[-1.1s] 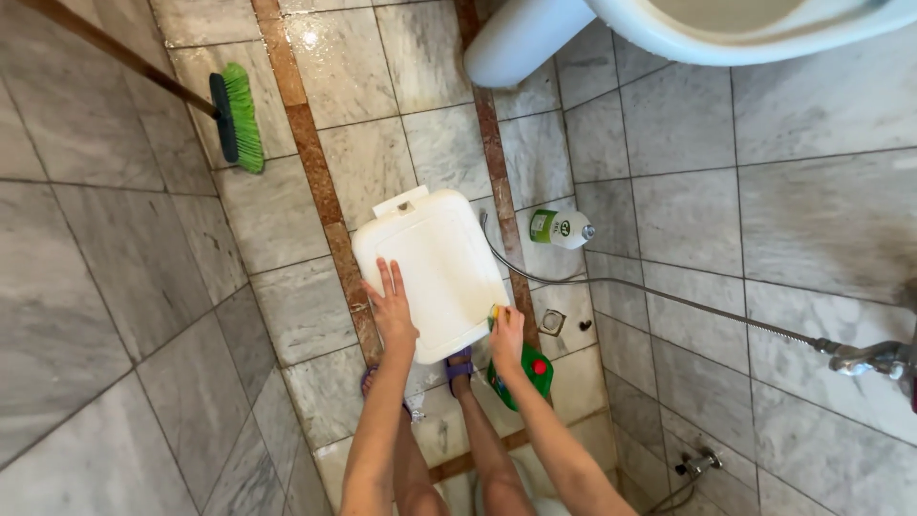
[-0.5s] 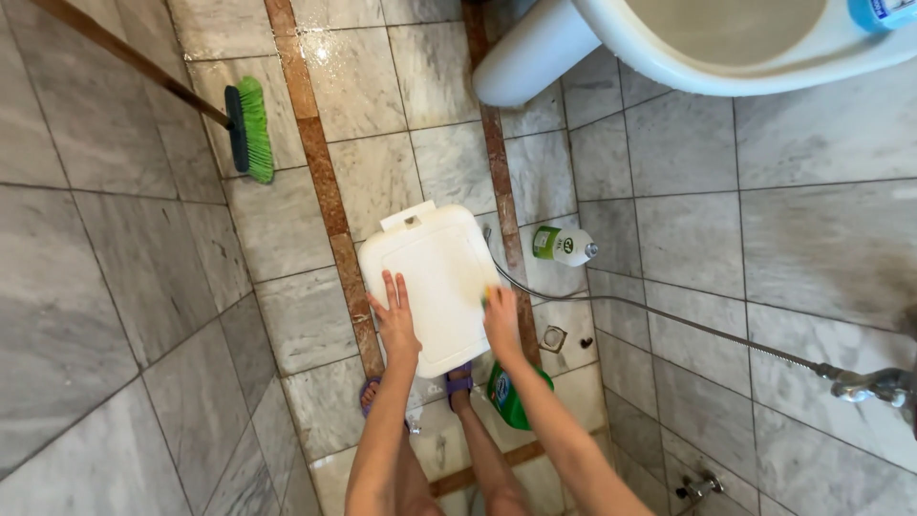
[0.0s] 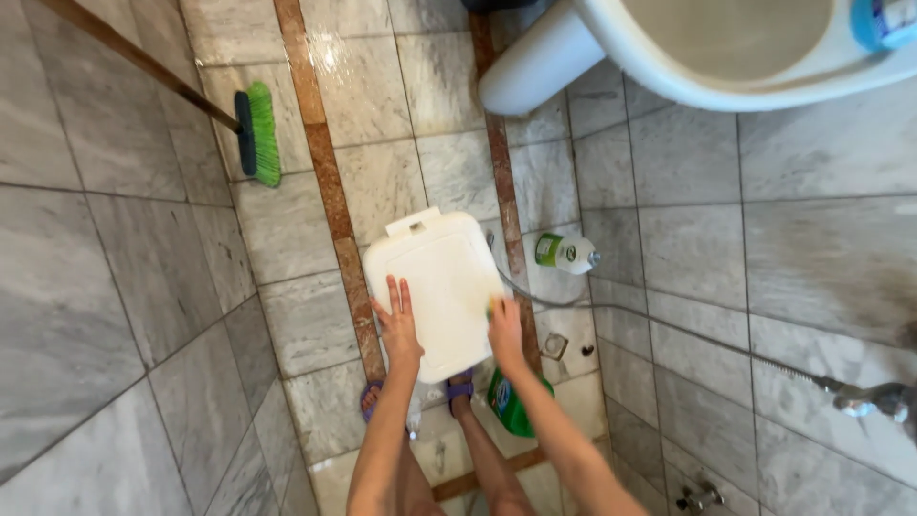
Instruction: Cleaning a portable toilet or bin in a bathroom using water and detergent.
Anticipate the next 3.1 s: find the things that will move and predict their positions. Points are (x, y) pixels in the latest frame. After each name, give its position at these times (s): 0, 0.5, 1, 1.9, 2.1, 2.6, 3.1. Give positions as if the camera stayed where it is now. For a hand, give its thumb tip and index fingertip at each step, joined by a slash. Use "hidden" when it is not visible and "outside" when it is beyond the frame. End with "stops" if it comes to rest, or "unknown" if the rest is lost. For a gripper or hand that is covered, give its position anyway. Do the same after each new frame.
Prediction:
yellow sponge: (496, 304) (495, 309) (448, 284) (407, 228) (400, 225) (487, 252) (472, 290)
left hand: (416, 347)/(396, 277) (415, 351)/(395, 279) (421, 351)/(397, 278) (432, 346)/(370, 293) (431, 349)/(381, 287) stops
right hand: (496, 318)/(493, 296) (492, 319)/(492, 300) (449, 305)/(441, 283) (420, 254)/(408, 223) (389, 274)/(373, 248) (482, 262)/(492, 240) (467, 308)/(471, 283)

